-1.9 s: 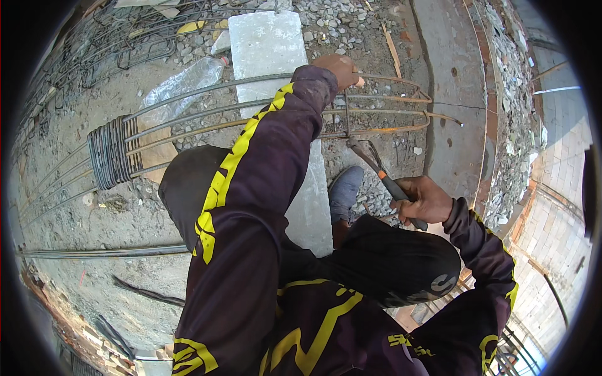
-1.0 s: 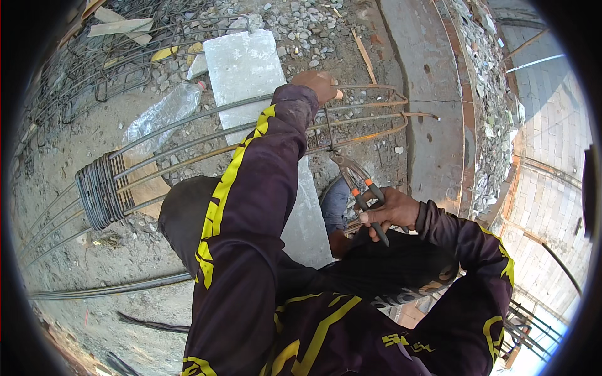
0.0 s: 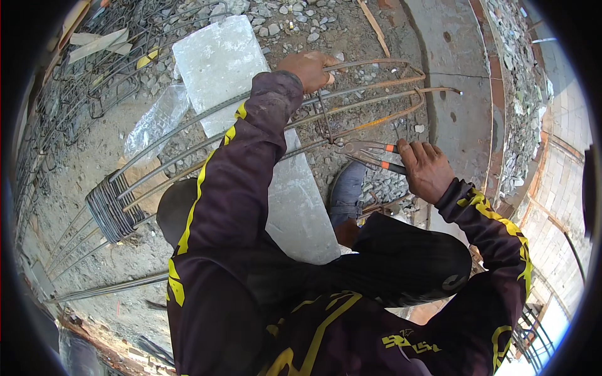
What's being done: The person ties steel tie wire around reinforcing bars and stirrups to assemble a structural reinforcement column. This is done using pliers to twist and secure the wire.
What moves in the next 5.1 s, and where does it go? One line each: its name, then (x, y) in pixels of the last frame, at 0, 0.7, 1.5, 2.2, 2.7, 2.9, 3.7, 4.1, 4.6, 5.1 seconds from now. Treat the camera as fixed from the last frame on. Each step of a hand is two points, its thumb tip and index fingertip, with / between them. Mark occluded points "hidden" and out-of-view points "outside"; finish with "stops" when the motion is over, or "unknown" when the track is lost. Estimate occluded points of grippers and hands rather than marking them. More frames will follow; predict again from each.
pliers with black and orange handles: (387, 157) (378, 181) (384, 182) (380, 186) (379, 190) (377, 177) (384, 178) (401, 174) (404, 157) (285, 205)
left hand: (331, 80)/(333, 65) (396, 173)/(424, 129) (393, 176)/(400, 161) (405, 192)/(420, 175) (405, 195)/(409, 180) (398, 182)/(412, 165) (402, 176)/(418, 145) (387, 122)/(385, 86) (360, 114)/(364, 86) (276, 79)/(273, 53)
right hand: (414, 164)/(404, 142) (384, 209)/(381, 205) (417, 199)/(420, 177) (404, 221)/(412, 219) (400, 225)/(402, 223) (421, 190)/(431, 178) (414, 197)/(429, 168) (431, 220)/(416, 216) (433, 228)/(384, 189) (319, 233)/(319, 225)

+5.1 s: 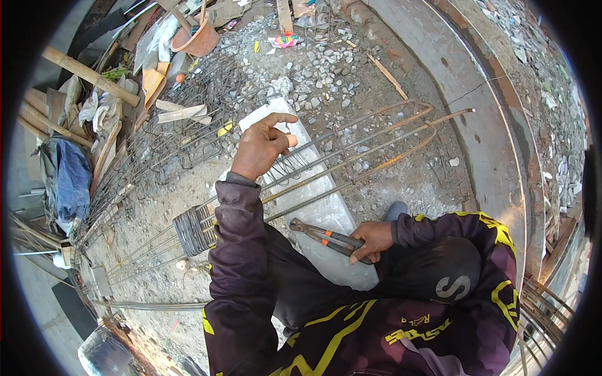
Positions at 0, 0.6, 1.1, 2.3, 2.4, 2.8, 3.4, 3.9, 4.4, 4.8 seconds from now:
small coil of thin steel tie wire: (282, 165) (353, 124) (369, 142) (374, 172) (372, 175) (373, 182) (393, 173) (443, 126) stops
left hand: (296, 141)/(294, 125) (339, 101)/(337, 97) (347, 112)/(345, 106) (337, 132)/(337, 129) (334, 133)/(334, 133) (336, 129)/(337, 128) (334, 132)/(334, 131) (332, 131)/(330, 130) (333, 131)/(330, 130) (327, 136)/(329, 131)
right hand: (350, 258)/(356, 255) (373, 122)/(365, 115) (381, 136)/(376, 128) (381, 158)/(366, 159) (377, 161)/(363, 157) (374, 165)/(364, 152) (390, 152)/(385, 139) (415, 103)/(414, 103) stops

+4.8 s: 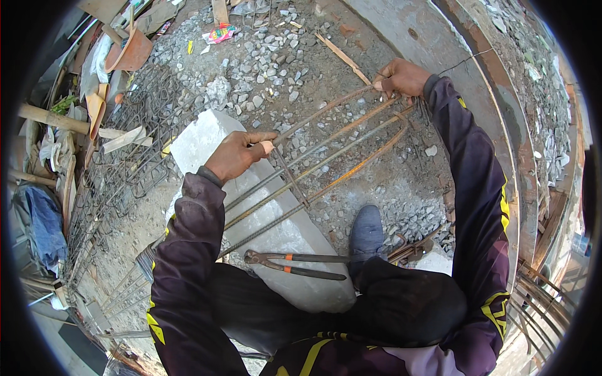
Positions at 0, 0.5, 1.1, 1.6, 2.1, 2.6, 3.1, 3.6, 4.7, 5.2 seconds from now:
small coil of thin steel tie wire: (414, 110) (417, 112) (415, 113) (414, 114) (398, 152) (370, 208) (293, 175) (280, 161) hidden hidden
left hand: (268, 149)/(271, 139) (268, 154)/(273, 139) (263, 154)/(270, 136) (263, 156)/(269, 142) (265, 155)/(273, 136) (268, 151)/(275, 137) (268, 150)/(276, 135) (271, 146)/(277, 132) (273, 132)/(266, 126) (259, 131)/(262, 118)
right hand: (377, 85)/(379, 89) (377, 87)/(375, 86) (375, 90)/(370, 89) (378, 87)/(375, 88) (387, 68)/(386, 56) (319, 178)/(310, 170) (286, 167)/(292, 159) (279, 158)/(283, 147) (271, 161)/(269, 140) (253, 156)/(256, 152)

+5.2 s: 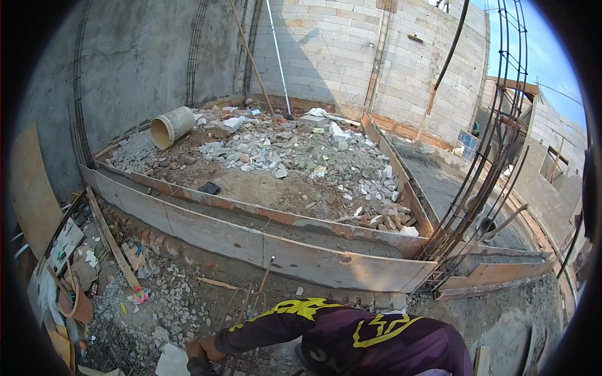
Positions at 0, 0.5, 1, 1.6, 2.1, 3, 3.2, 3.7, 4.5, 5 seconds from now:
small coil of thin steel tie wire: hidden (213, 339) (210, 336) (203, 330) (208, 334) (211, 325) (211, 329) (213, 329) (215, 326) (225, 326)
left hand: (203, 350)/(200, 343) (224, 344)/(201, 337) (218, 342)/(199, 342) (216, 346)/(198, 345) (215, 347)/(197, 345) (216, 345)/(211, 343) stops
right hand: (208, 357)/(209, 356) (204, 342)/(206, 341) (200, 336)/(205, 339) (207, 334)/(208, 333) (201, 329)/(207, 334) (211, 325)/(214, 324) (210, 327)/(212, 327) (201, 327)/(209, 329) (204, 324)/(219, 327) (231, 310)/(215, 324)

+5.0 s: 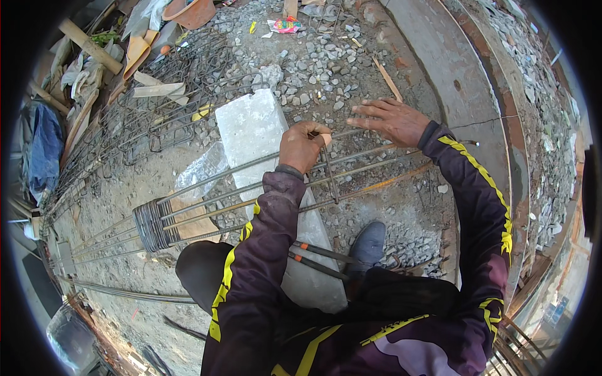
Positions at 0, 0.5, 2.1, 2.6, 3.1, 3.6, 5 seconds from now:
small coil of thin steel tie wire: (357, 134) (357, 142) (358, 138) (349, 153) (331, 149) (330, 144) (320, 114)
left hand: (327, 137)/(325, 131) (326, 138)/(324, 133) (327, 138)/(324, 132) (327, 140)/(324, 132) (324, 146)/(323, 131) (321, 145)/(321, 131) (324, 144)/(305, 128)
right hand: (383, 127)/(350, 121) (372, 138)/(342, 127) (362, 142)/(351, 129) (356, 161)/(355, 150) (348, 156)/(348, 152) (350, 145)/(342, 146) (326, 128)/(327, 123)

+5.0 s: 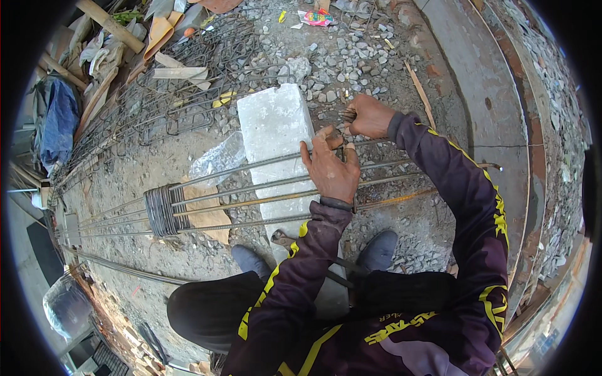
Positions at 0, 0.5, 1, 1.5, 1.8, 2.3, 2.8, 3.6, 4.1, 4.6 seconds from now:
pliers with black and orange handles: (331, 266) (331, 266) (331, 266) (318, 255) (398, 230) (479, 100) (404, 100) (358, 92) (350, 103) (357, 118)
small coil of thin steel tie wire: (347, 117) (350, 129) (363, 198) hidden hidden hidden hidden hidden hidden hidden
left hand: (348, 148)/(331, 130) (349, 148)/(337, 133) (346, 146)/(338, 132) (293, 131)/(286, 121) (307, 146)/(302, 148) (351, 158)/(336, 154) (347, 158)/(336, 156) (352, 167)/(343, 157) (354, 166)/(344, 158) (357, 167)/(345, 159)
right hand: (352, 131)/(354, 126) (360, 132)/(367, 132) (362, 221)/(365, 194) (345, 269)/(320, 235) (415, 254)/(412, 243) (480, 124)/(471, 104) (429, 89)/(392, 78) (377, 71)/(352, 76) (364, 101)/(348, 98) (365, 126)/(356, 120)

